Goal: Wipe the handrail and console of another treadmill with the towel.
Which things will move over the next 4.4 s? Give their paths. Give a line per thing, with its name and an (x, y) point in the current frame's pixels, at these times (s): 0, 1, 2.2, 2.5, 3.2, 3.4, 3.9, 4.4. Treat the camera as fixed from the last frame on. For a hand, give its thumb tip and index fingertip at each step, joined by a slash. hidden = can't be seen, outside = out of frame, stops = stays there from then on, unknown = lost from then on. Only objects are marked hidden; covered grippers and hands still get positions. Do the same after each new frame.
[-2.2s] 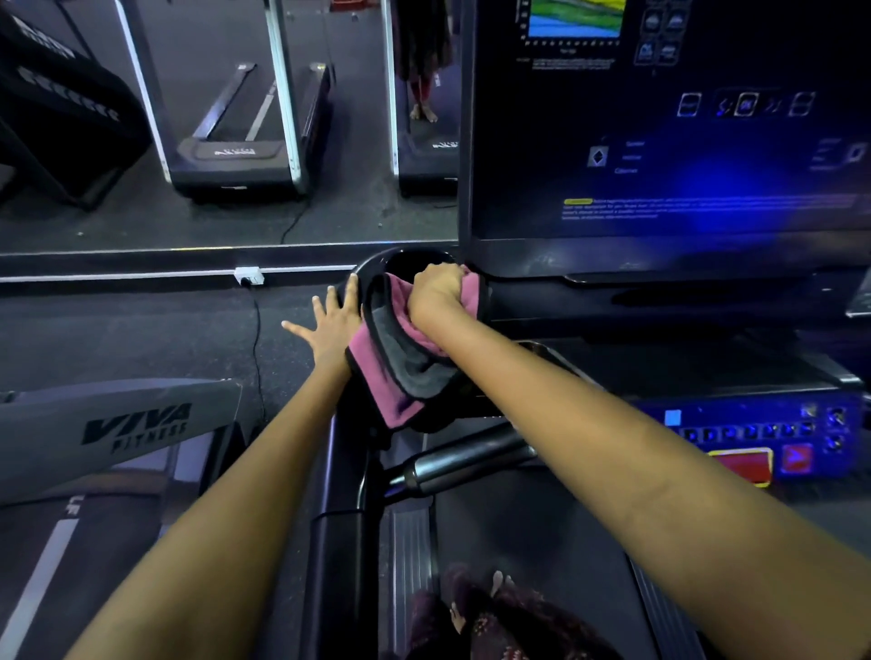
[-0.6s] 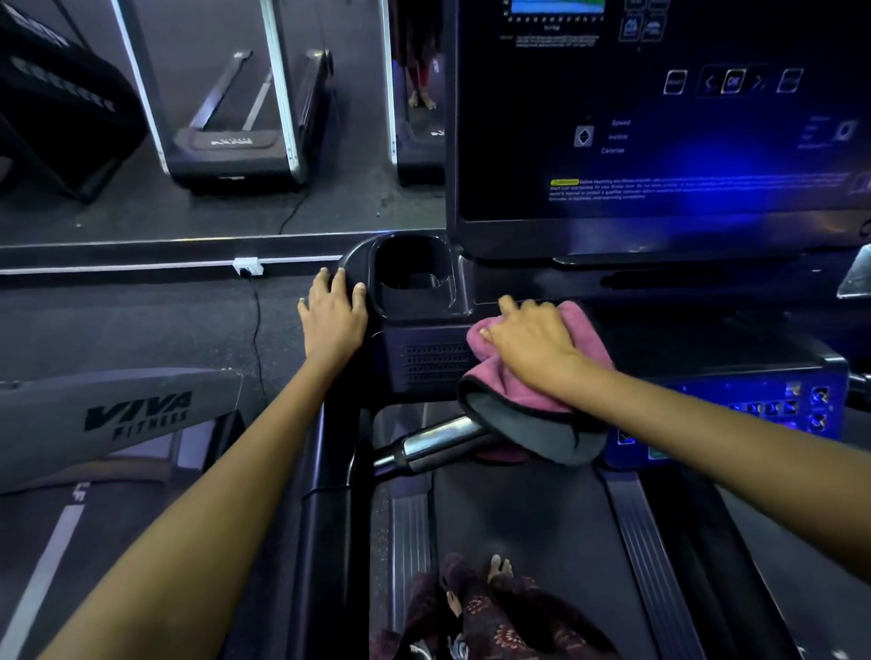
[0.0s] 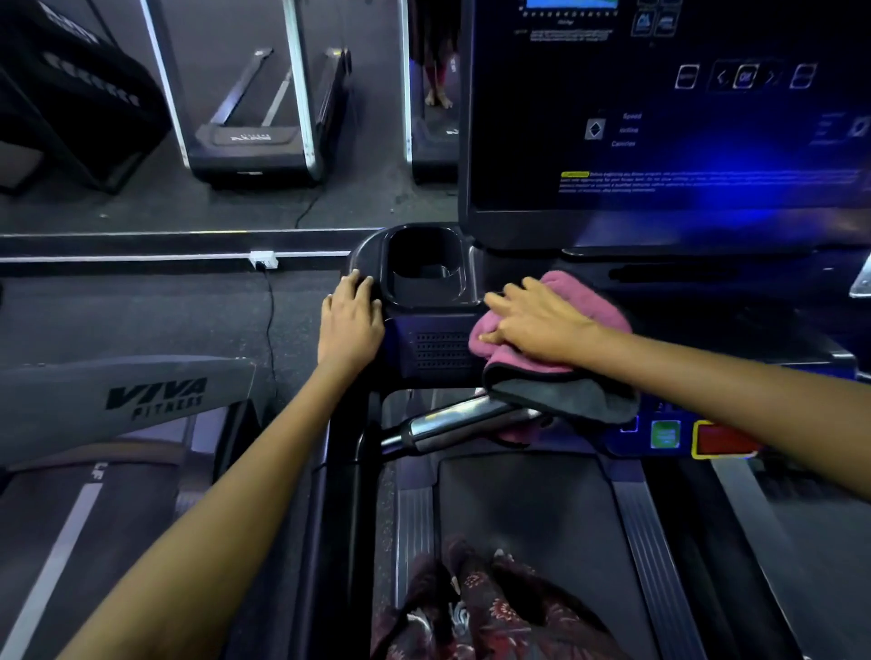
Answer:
pink and gray towel: (555, 351) (502, 369) (441, 393) (480, 385) (558, 380) (622, 330) (635, 333) (609, 312)
left hand: (372, 300)/(364, 276) (380, 340)/(366, 300) (380, 404)/(348, 354) (379, 405)/(349, 354) (392, 372)/(352, 326) stops
right hand: (485, 333)/(478, 332) (448, 346)/(441, 350) (408, 362)/(398, 349) (453, 336)/(441, 316) (542, 328)/(543, 326) (597, 290)/(592, 290) (571, 329)/(541, 330) (522, 348)/(519, 340)

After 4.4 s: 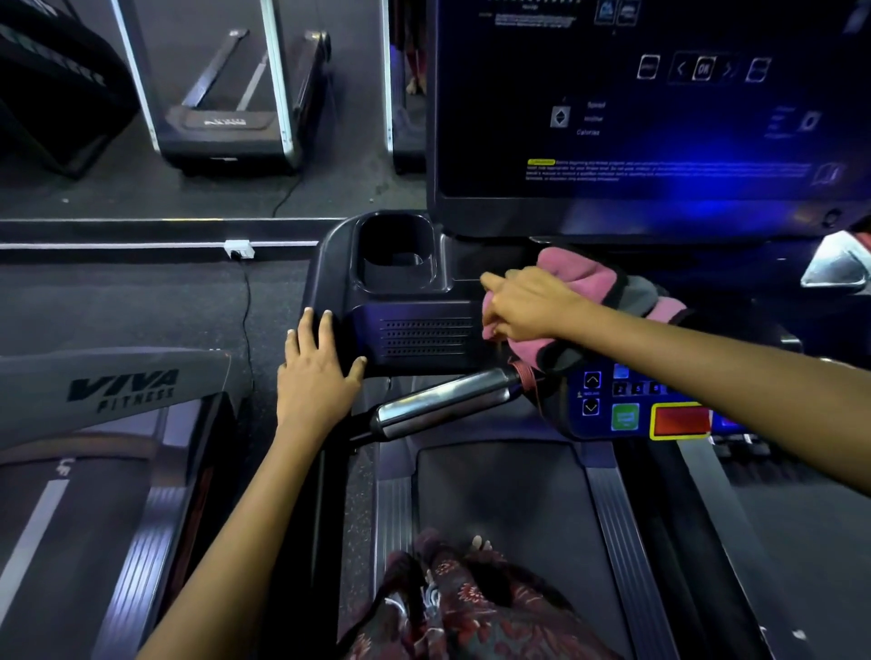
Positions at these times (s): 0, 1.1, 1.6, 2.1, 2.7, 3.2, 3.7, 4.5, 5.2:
pink and gray towel: (574, 299) (439, 470) (486, 455) (526, 447) (553, 494) outside outside outside outside
left hand: (358, 357)/(322, 312) (356, 357)/(321, 314) (358, 351)/(320, 314) (365, 354)/(355, 337) (550, 408)/(561, 415) outside outside outside (843, 275)/(821, 299)
right hand: (490, 334)/(488, 327) (410, 440)/(404, 424) (450, 416)/(443, 410) (501, 403)/(498, 388) (542, 445)/(581, 366) outside outside outside (854, 284)/(831, 269)

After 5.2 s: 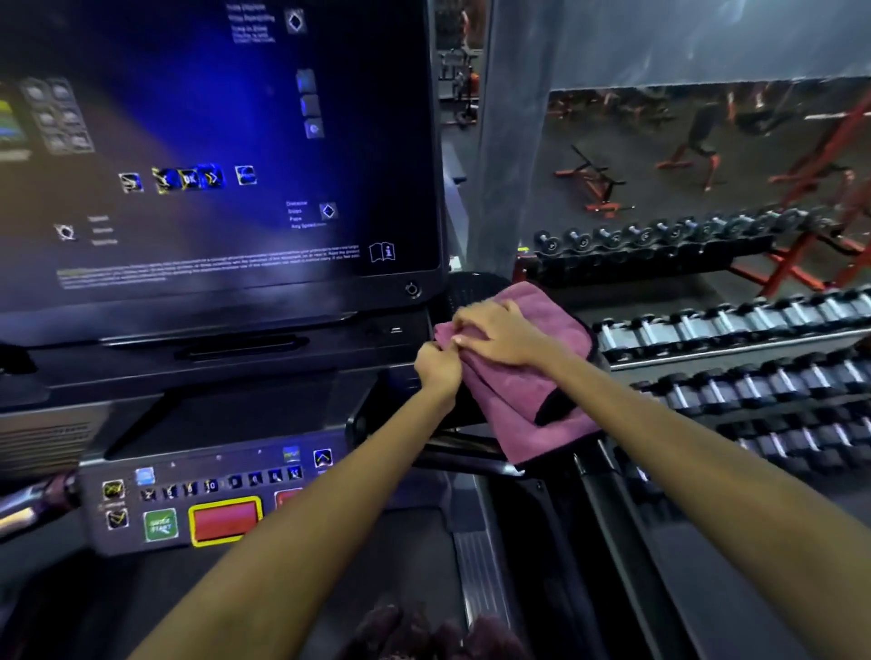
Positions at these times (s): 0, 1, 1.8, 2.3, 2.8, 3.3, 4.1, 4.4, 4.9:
pink and gray towel: (525, 370) (505, 345) (503, 336) (501, 318) (522, 331) (549, 374) (549, 365) (517, 358) (492, 362)
left hand: (454, 334)/(454, 357) (430, 381)/(419, 340) (432, 373)/(419, 339) (433, 372)/(419, 338) (436, 376)/(422, 332) (439, 378)/(425, 337) (424, 376)/(424, 357) (423, 398)/(423, 379) (436, 425)/(422, 417)
right hand: (457, 343)/(455, 328) (445, 304)/(439, 292) (438, 318)/(429, 298) (436, 297)/(429, 282) (477, 289)/(471, 271) (503, 324)/(490, 308) (494, 320)/(479, 306) (452, 339)/(442, 322) (436, 392)/(420, 379)

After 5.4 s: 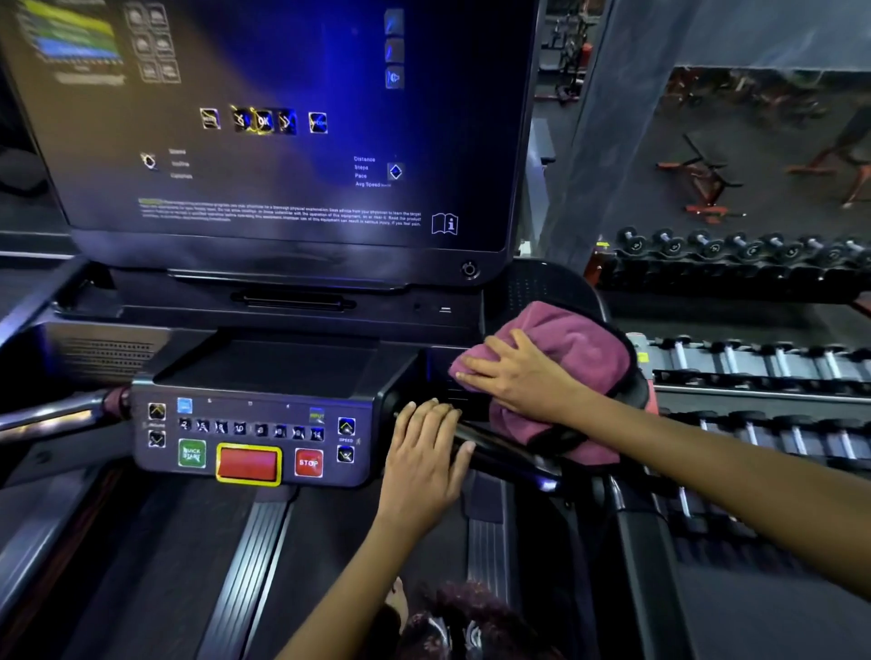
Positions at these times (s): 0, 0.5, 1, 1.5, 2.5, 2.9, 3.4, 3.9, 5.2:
pink and gray towel: (558, 374) (587, 389) (586, 376) (598, 384) (610, 406) (606, 381) (610, 351) (623, 415) (626, 443)
left hand: (467, 430)/(451, 414) (467, 432)/(451, 413) (465, 431)/(451, 413) (468, 430)/(449, 418) (545, 315)/(544, 284) (555, 307)/(542, 272) (549, 309)/(536, 272) stops
right hand: (498, 396)/(471, 379) (539, 387)/(519, 379) (550, 405)/(508, 376) (581, 341)/(554, 312) (585, 344)/(584, 312) (592, 309)/(579, 285) (592, 299)/(574, 278) (598, 352)/(603, 323) (603, 382)/(603, 347)

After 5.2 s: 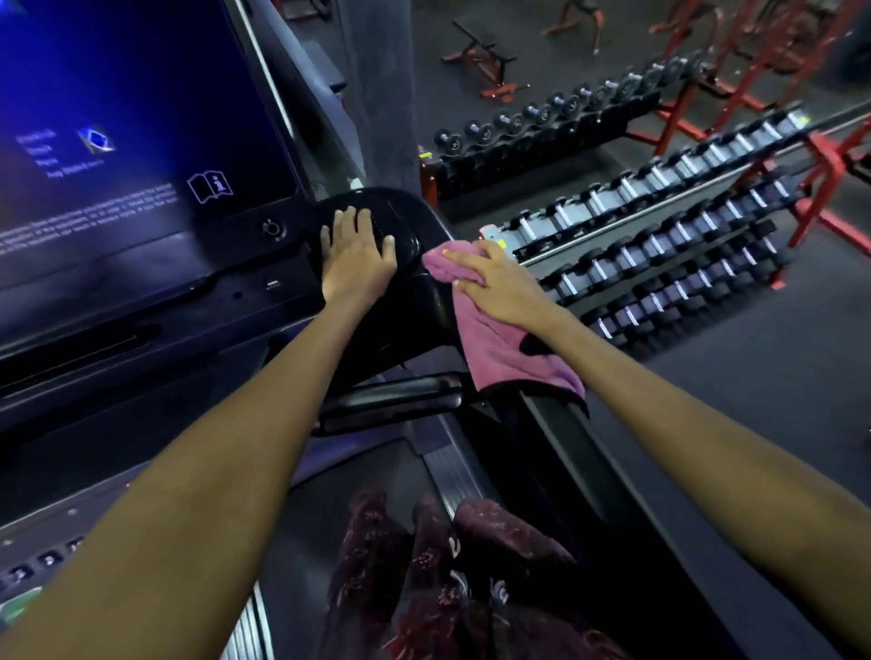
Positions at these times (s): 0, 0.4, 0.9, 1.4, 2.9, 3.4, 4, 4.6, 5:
pink and gray towel: (504, 329) (563, 415) (570, 451) (518, 374) (543, 433) (417, 426) (406, 455) (471, 528) (587, 601)
left hand: (383, 237)/(359, 211) (386, 238)/(367, 208) (393, 242)/(379, 213) (394, 280)/(400, 248) (311, 327)/(338, 306) (299, 328)/(323, 326) (314, 348)/(325, 342) (408, 423)/(382, 388) (413, 434)/(389, 378)
right hand: (463, 285)/(449, 252) (514, 351)/(497, 312) (524, 390)/(509, 345) (474, 327)/(456, 294) (452, 397)/(448, 368) (392, 408)/(391, 367) (401, 417)/(410, 381) (479, 479)/(475, 428) (599, 518)/(605, 458)

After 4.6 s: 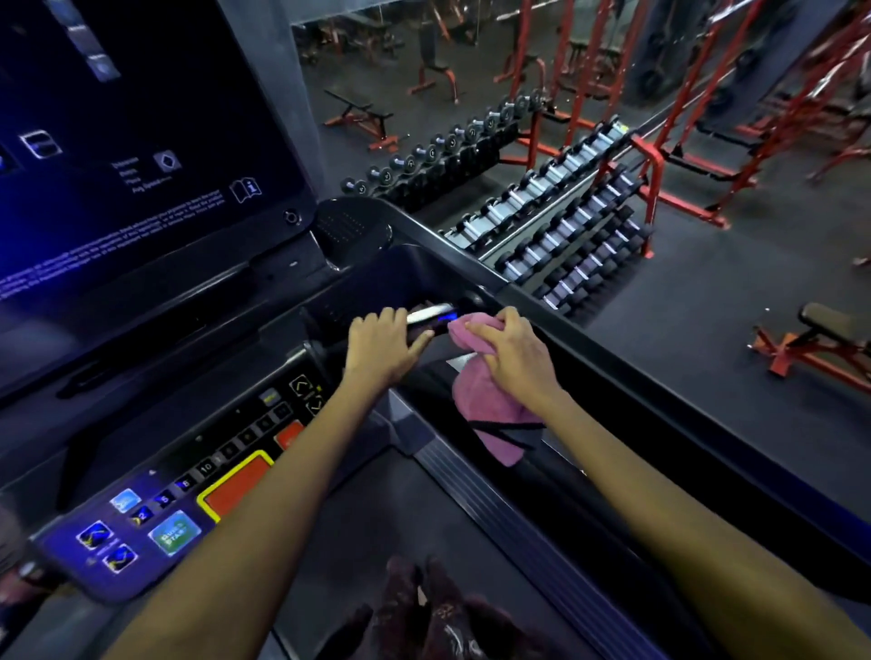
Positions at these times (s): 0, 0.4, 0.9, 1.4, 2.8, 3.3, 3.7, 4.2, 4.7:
pink and gray towel: (493, 389) (579, 380) (531, 336) (574, 364) (598, 386) (618, 414) (644, 438) (647, 452) (618, 443)
left hand: (427, 335)/(397, 322) (432, 343)/(401, 314) (435, 329)/(406, 307) (479, 336)/(483, 264) (483, 350)/(506, 282) (543, 345)/(545, 287) (555, 361)/(558, 303) (552, 362)/(554, 303) (577, 334)/(558, 306)
right hand: (488, 352)/(475, 321) (569, 323)/(562, 288) (483, 284)/(477, 255) (514, 321)/(517, 282) (547, 342)/(553, 301) (584, 352)/(597, 320) (630, 361)/(643, 351) (645, 384)/(656, 367) (631, 400)/(668, 382)

